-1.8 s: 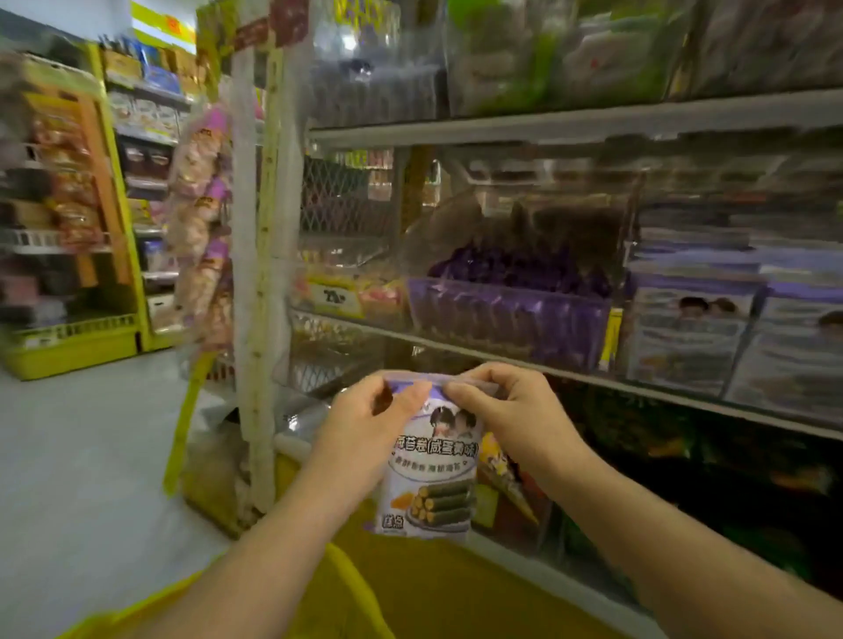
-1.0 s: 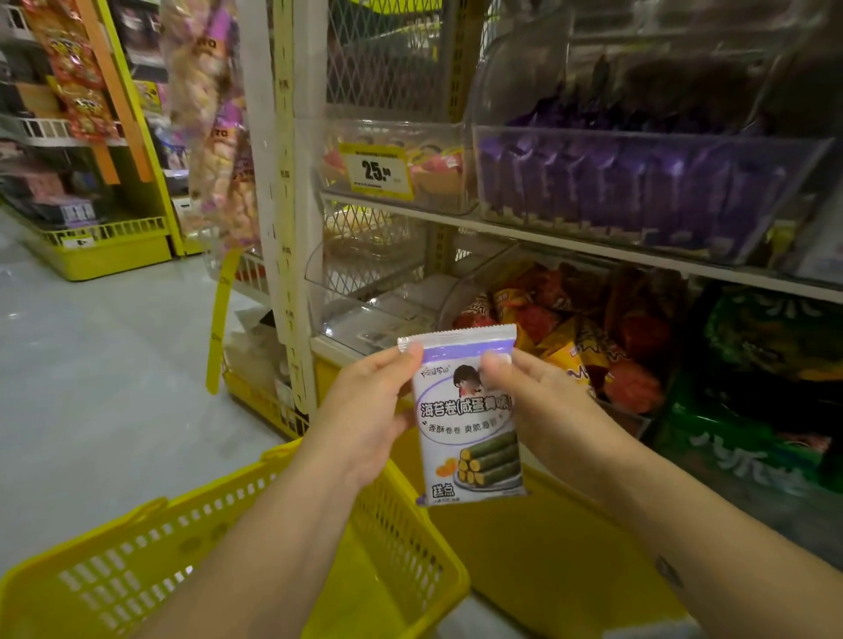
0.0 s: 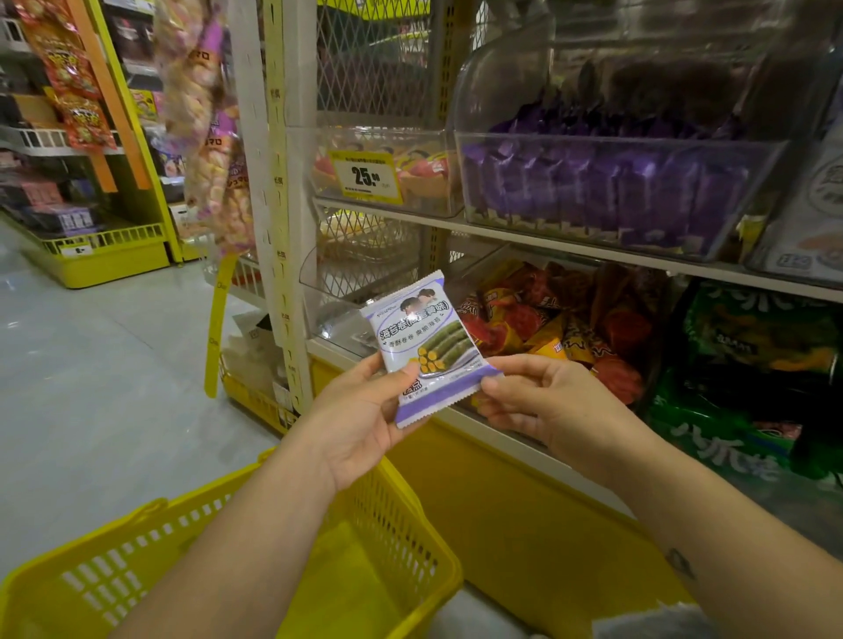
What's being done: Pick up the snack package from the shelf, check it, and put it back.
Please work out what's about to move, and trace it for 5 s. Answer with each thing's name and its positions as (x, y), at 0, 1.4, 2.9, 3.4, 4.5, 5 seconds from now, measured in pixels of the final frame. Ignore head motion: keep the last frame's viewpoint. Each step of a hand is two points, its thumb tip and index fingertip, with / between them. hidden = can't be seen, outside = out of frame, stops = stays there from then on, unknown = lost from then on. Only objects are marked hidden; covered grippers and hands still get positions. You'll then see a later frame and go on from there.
white and purple seaweed roll snack packet: (427, 349) (466, 421) (456, 415) (424, 399) (456, 386) (483, 390)
left hand: (423, 371)/(426, 350) (429, 341)/(451, 347) (457, 380)/(462, 344) (438, 367)/(445, 336) (441, 356)/(456, 334) (493, 357)/(524, 374)
right hand: (481, 389)/(476, 376) (490, 335)/(494, 362) (460, 376)/(439, 352) (444, 431)/(428, 356) (462, 362)/(466, 331) (524, 326)/(497, 297)

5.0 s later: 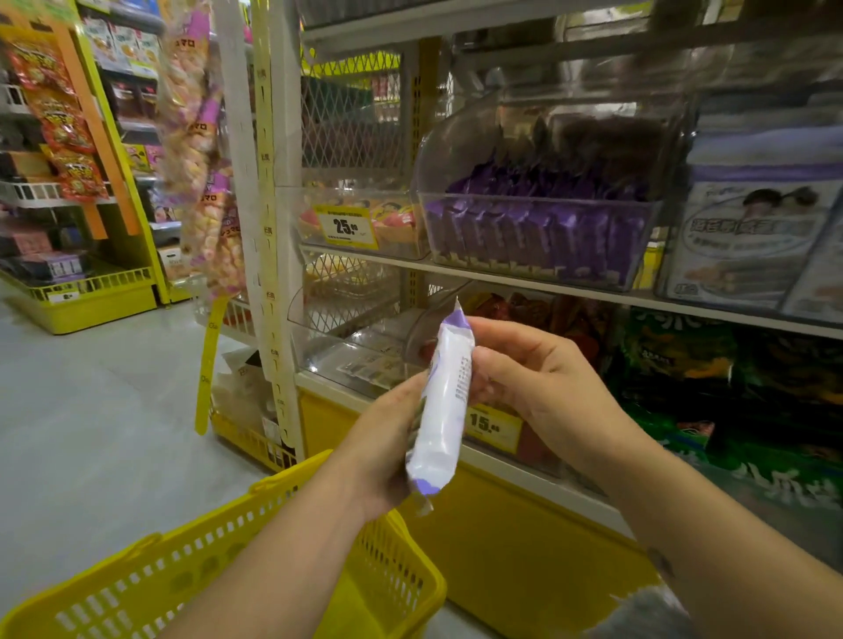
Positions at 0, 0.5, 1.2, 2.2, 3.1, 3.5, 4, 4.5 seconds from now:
white and purple seaweed roll snack packet: (443, 404) (649, 284) outside outside (764, 152) (764, 152) (764, 152) hidden
white and purple seaweed roll snack packet: hidden hidden hidden hidden hidden (732, 152) outside (640, 134)
left hand: (449, 377)/(473, 388) (662, 287)/(642, 208) (720, 121)/(747, 73) (675, 119)/(726, 135) (727, 139)/(715, 158) (724, 136)/(717, 159) (719, 126)/(734, 123) (581, 29)/(611, 24)
right hand: (472, 351)/(448, 328) (649, 289)/(628, 248) outside outside (760, 153)/(757, 139) (750, 133)/(732, 130) outside (688, 38)/(687, 19)

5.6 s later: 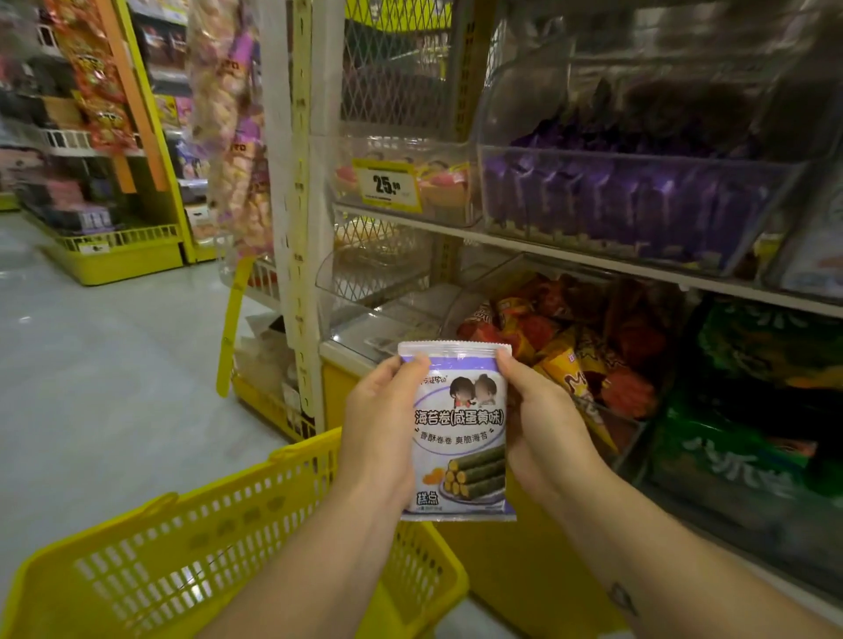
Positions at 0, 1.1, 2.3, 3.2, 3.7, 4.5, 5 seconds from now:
white and purple seaweed roll snack packet: (457, 430) (494, 349) (470, 395) (457, 374) (494, 353) (494, 383) (484, 422)
left hand: (433, 358)/(448, 363) (458, 375)/(448, 327) (453, 360)/(443, 319) (444, 395)/(453, 356) (504, 396)/(461, 302) (482, 386)/(461, 345) (456, 398)/(458, 376)
right hand: (488, 356)/(455, 368) (490, 365)/(511, 348) (486, 403)/(475, 378) (465, 423)/(461, 341) (521, 342)/(504, 314) (520, 354)/(507, 339) (479, 387)/(488, 368)

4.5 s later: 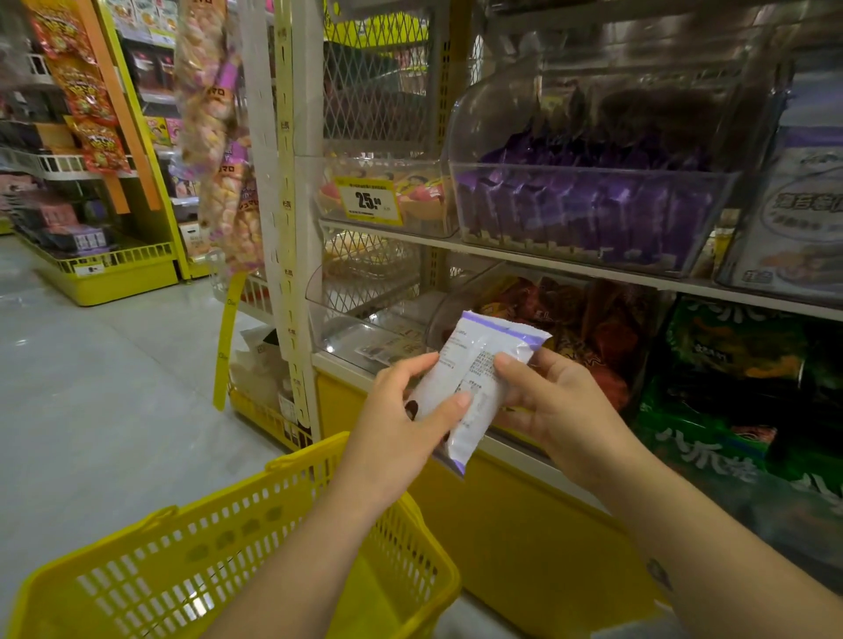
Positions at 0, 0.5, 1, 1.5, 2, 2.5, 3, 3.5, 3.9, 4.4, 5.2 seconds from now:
white and purple seaweed roll snack packet: (472, 386) (463, 423) (459, 450) (471, 444) (487, 404) (681, 302) outside outside outside (835, 99) outside
left hand: (460, 389)/(441, 351) (437, 401)/(439, 380) (438, 396)/(429, 404) (456, 437)/(446, 422) (506, 400)/(488, 345) (679, 282)/(679, 237) outside (786, 45)/(842, 32) (757, 61)/(797, 60) (757, 58)/(811, 75) (795, 82)/(808, 117)
right hand: (493, 357)/(482, 344) (457, 389)/(466, 372) (443, 416)/(452, 404) (453, 408)/(458, 397) (483, 358)/(474, 347) (712, 221)/(744, 66) outside outside outside (828, 91)/outside outside

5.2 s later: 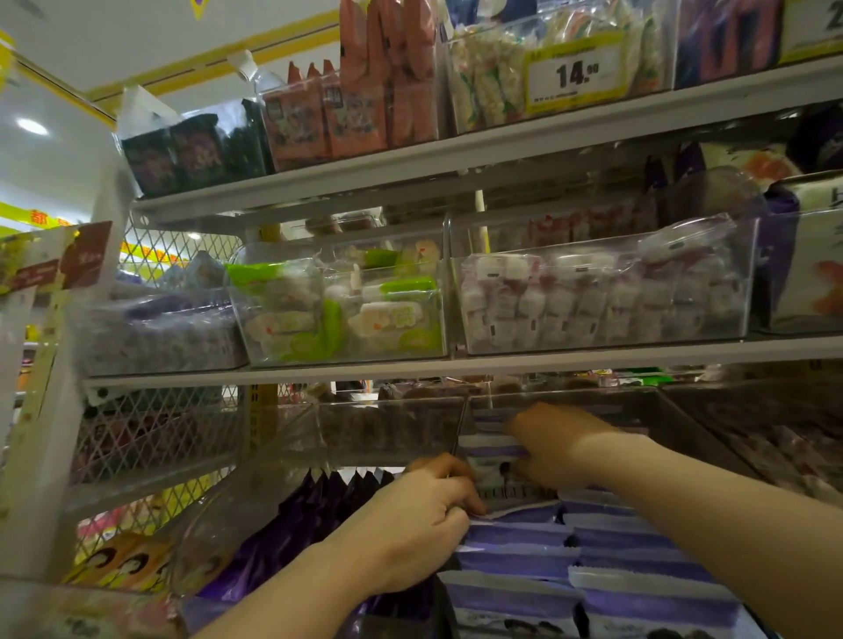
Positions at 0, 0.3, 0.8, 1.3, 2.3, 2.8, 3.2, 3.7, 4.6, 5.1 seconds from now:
white and purple seaweed roll snack packet: (502, 474) (510, 450) (491, 384) outside outside outside outside outside outside outside
left hand: (461, 500)/(488, 512) (465, 497)/(490, 505) (431, 462)/(467, 447) outside outside outside outside outside outside outside
right hand: (511, 461)/(509, 454) (513, 413)/(506, 397) (511, 361)/(513, 339) outside outside outside outside outside outside outside

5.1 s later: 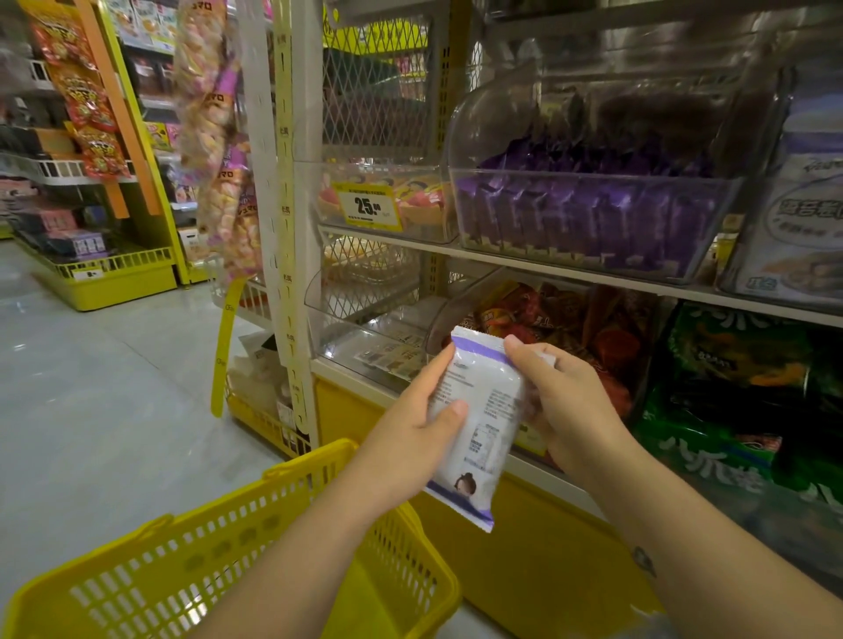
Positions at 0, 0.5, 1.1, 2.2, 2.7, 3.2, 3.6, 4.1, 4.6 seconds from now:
white and purple seaweed roll snack packet: (474, 424) (449, 439) (464, 421) (441, 459) (459, 444) (495, 382) (773, 221) outside outside
left hand: (469, 394)/(468, 338) (477, 398)/(500, 419) (464, 390)/(438, 336) (430, 391)/(435, 391) (438, 467)/(451, 380) (515, 394)/(539, 318) (760, 214)/(799, 135) outside (782, 67)/outside
right hand: (497, 344)/(492, 365) (467, 360)/(467, 362) (470, 367)/(452, 358) (438, 402)/(429, 399) (467, 387)/(450, 388) (540, 324)/(509, 304) outside/(806, 147) outside outside

